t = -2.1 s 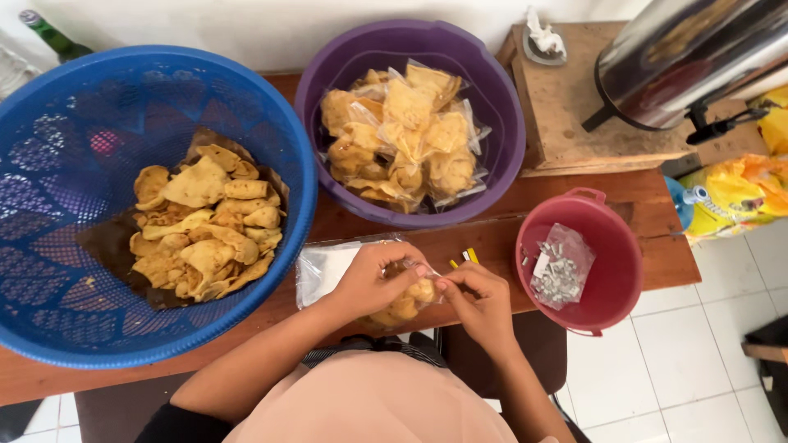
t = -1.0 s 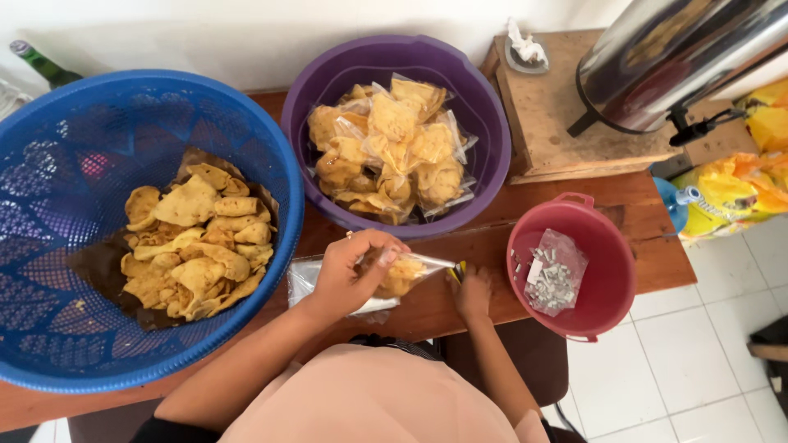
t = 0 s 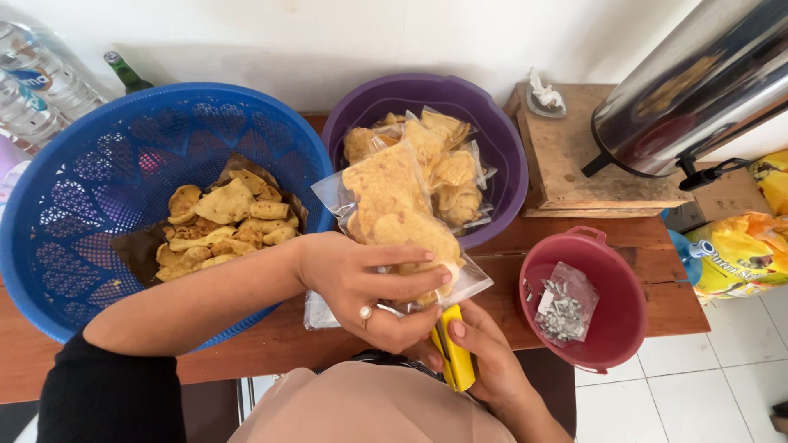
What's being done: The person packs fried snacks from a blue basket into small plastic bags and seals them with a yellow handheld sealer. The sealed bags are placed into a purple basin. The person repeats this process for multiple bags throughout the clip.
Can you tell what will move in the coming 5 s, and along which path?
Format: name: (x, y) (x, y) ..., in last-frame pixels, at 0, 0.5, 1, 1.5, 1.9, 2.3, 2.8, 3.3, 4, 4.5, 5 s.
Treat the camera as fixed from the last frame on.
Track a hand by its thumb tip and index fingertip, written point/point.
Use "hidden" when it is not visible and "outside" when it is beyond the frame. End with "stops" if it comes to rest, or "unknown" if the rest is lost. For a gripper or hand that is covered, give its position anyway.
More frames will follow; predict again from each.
clear plastic bag of fried snacks: (399, 224) (399, 226) (398, 227) (394, 232) (397, 320) (394, 309) (398, 352) (397, 359) (415, 332) (425, 260) (399, 305)
yellow stapler-style sealer: (453, 348) (452, 350) (452, 343) (465, 329) (476, 291) (480, 297) (465, 316) (462, 321) (470, 297) (477, 282) (481, 264)
left hand: (422, 331)/(421, 308) (419, 334)/(428, 319) (422, 318)/(422, 311) (409, 289)/(413, 289) (423, 279)/(425, 273) (425, 262)/(426, 268) (441, 314)/(437, 309) (444, 322)/(434, 321) (450, 304)/(444, 273) (423, 291)/(414, 275) (414, 262)/(423, 251)
right hand: (457, 323)/(428, 301) (451, 317)/(427, 308) (450, 315)/(435, 314) (451, 326)/(460, 290) (447, 302)/(463, 275) (454, 319)/(459, 277) (450, 336)/(455, 311) (451, 340)/(458, 318) (456, 305)/(456, 288) (455, 259)/(449, 259) (447, 276)/(466, 243)

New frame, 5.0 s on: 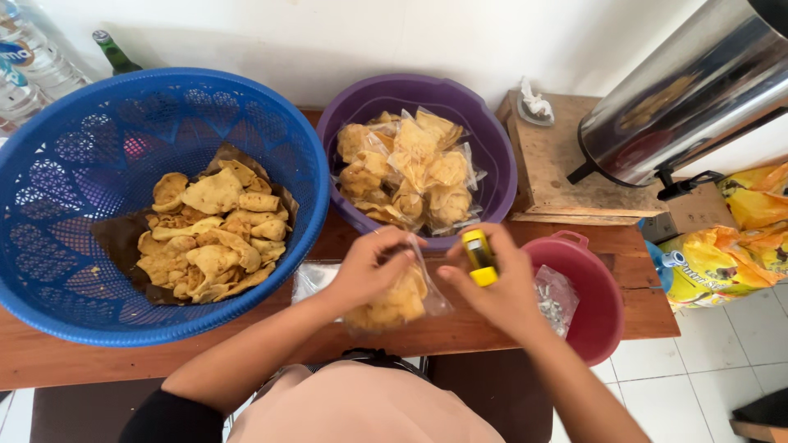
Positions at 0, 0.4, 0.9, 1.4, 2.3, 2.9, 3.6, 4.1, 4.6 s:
clear plastic bag of fried snacks: (394, 298) (404, 300) (404, 305) (400, 319) (437, 260) (442, 279) (442, 279) (466, 268) (440, 133)
yellow stapler-style sealer: (479, 257) (453, 267) (449, 274) (453, 283) (434, 328) (431, 355) (432, 353) (454, 360) (454, 330)
left hand: (410, 256)/(419, 246) (417, 268)/(419, 245) (417, 273)/(416, 265) (415, 278)/(414, 274) (401, 297)/(414, 286) (410, 329)/(426, 316) (414, 333)/(429, 316) (449, 241)/(453, 239) (458, 169)/(466, 153)
right hand: (444, 269)/(463, 238) (422, 275)/(441, 247) (424, 279)/(434, 258) (427, 284)/(433, 262) (440, 291)/(416, 308) (433, 324)/(421, 332) (430, 324)/(423, 332) (472, 342)/(432, 335) (451, 313)/(451, 310)

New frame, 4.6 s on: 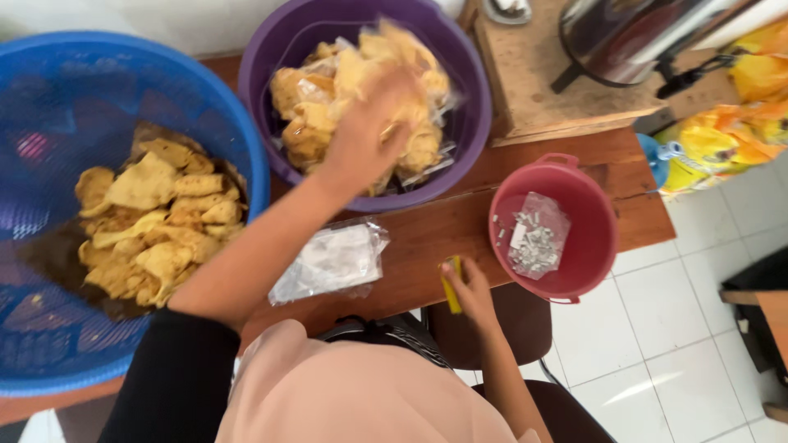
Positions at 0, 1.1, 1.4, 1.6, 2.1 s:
clear plastic bag of fried snacks: (409, 64) (434, 43) stops
yellow stapler-style sealer: (452, 284) (452, 253) stops
left hand: (414, 115)/(421, 93) (328, 289)/(321, 245) stops
right hand: (446, 268)/(447, 264) (377, 247)/(386, 245) (373, 252)/(380, 246) (365, 262)/(384, 249) (393, 248)/(393, 248)

